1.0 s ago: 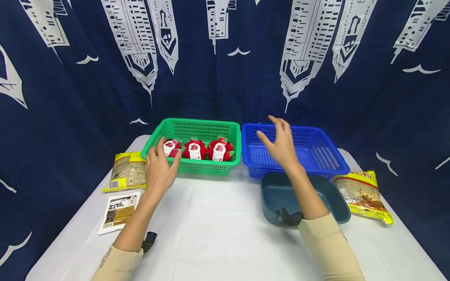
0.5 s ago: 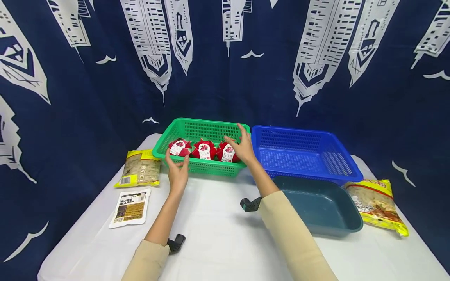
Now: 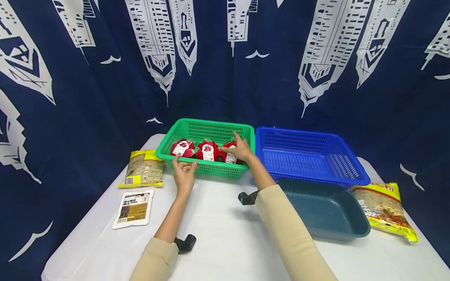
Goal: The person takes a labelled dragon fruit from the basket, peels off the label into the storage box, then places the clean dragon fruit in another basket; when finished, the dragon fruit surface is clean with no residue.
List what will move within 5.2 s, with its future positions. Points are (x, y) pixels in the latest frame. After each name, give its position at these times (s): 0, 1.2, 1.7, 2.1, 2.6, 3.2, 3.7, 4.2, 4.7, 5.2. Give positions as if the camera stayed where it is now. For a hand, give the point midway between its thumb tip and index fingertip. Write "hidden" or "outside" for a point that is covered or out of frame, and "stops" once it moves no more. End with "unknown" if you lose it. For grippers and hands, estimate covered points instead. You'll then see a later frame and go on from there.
red dragon fruit: (231, 153) (231, 149) (238, 137) (251, 176) (245, 219) (238, 215) (234, 213) (235, 206) (235, 204) (231, 201)
white fruit label: (231, 156) (231, 153) (241, 142) (261, 182) (253, 219) (241, 215) (238, 217) (245, 208) (245, 205) (239, 202)
left hand: (193, 156) (192, 156) (193, 156) (194, 157) (193, 156) (193, 157) (193, 156) (193, 156) (189, 154) (234, 196)
right hand: (233, 139) (232, 144) (242, 128) (252, 167) (241, 211) (231, 210) (245, 205) (249, 203) (249, 202) (244, 201)

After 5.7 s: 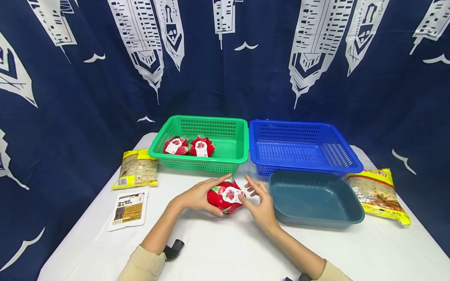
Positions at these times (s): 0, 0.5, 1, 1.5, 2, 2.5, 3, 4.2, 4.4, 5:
red dragon fruit: (225, 197) (223, 197) (223, 197) (226, 197) (226, 198) (226, 197) (226, 197) (230, 201) (242, 186) (288, 114)
white fruit label: (233, 195) (232, 196) (231, 196) (257, 187) (296, 189) (293, 201) stops
left hand: (231, 194) (230, 195) (230, 195) (230, 195) (230, 195) (230, 195) (230, 195) (231, 198) (242, 181) (288, 117)
right hand: (246, 186) (245, 192) (246, 196) (276, 187) (309, 184) (298, 191) (293, 197) (343, 153) (352, 156) (350, 160)

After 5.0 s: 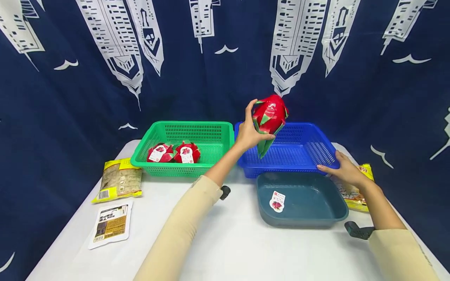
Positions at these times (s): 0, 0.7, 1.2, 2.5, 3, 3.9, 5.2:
red dragon fruit: (270, 116) (266, 146) (290, 149) (298, 151) stops
red dragon fruit: (187, 154) (187, 154) (187, 154) (187, 154) (187, 154) (184, 153) (220, 224)
white fruit label: (186, 155) (186, 155) (186, 155) (186, 155) (186, 155) (185, 154) (228, 226)
left hand: (270, 118) (269, 143) (291, 145) (222, 109) (152, 154) (164, 161) (165, 161)
right hand: (331, 157) (333, 158) (334, 159) (321, 149) (216, 121) (188, 150) (225, 219)

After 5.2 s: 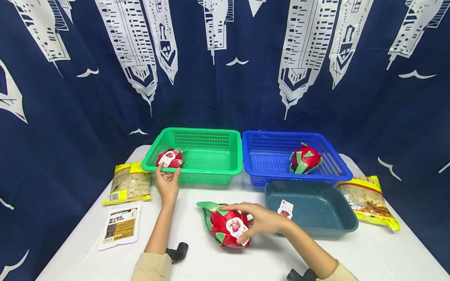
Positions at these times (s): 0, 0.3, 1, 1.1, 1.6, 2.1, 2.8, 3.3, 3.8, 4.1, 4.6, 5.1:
red dragon fruit: (231, 227) (223, 219) (217, 210) (217, 210) (218, 208) (214, 205) stops
white fruit label: (238, 229) (232, 222) (229, 208) (229, 208) (227, 207) (223, 204) (223, 203) (230, 202) (305, 199) (302, 211) stops
left hand: (176, 165) (176, 165) (167, 163) (172, 160) (226, 204) stops
right hand: (234, 223) (232, 214) (235, 206) (235, 206) (233, 205) (234, 198) (237, 198) (249, 195) (310, 189) (306, 200) (300, 207) (301, 210)

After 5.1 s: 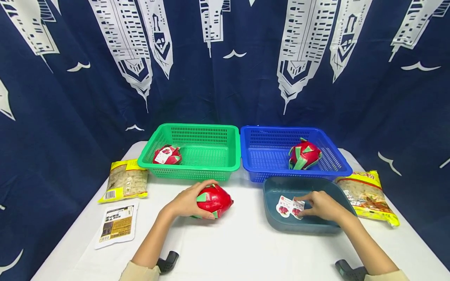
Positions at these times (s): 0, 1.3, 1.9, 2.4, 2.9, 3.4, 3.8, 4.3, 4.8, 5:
red dragon fruit: (214, 201) (223, 194) (271, 123) (274, 145) (270, 151) (272, 151) (267, 152) stops
left hand: (221, 199) (226, 192) (275, 123) (278, 145) (275, 149) (272, 145) (255, 128) (171, 138) (159, 161) (161, 162)
right hand: (300, 207) (339, 154) (338, 161) (339, 161) (339, 161) (339, 161) (331, 163) (267, 143) (196, 133) (182, 138)

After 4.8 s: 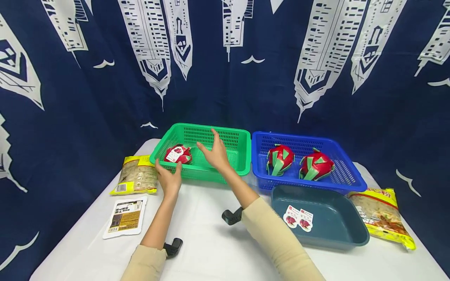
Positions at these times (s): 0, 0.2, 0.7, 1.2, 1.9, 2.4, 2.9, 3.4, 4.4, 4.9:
red dragon fruit: (179, 155) (179, 155) (177, 155) (177, 155) (199, 132) (231, 174) (235, 232) (230, 213) (228, 208) (231, 207)
white fruit label: (174, 154) (174, 154) (174, 155) (174, 155) (196, 132) (233, 182) (237, 236) (237, 214) (237, 208) (237, 208)
left hand: (172, 160) (174, 160) (173, 161) (174, 162) (173, 161) (175, 161) (174, 161) (175, 162) (231, 184) (239, 208)
right hand: (210, 135) (196, 138) (184, 144) (181, 147) (205, 123) (236, 168) (236, 221) (242, 202) (244, 202) (249, 201)

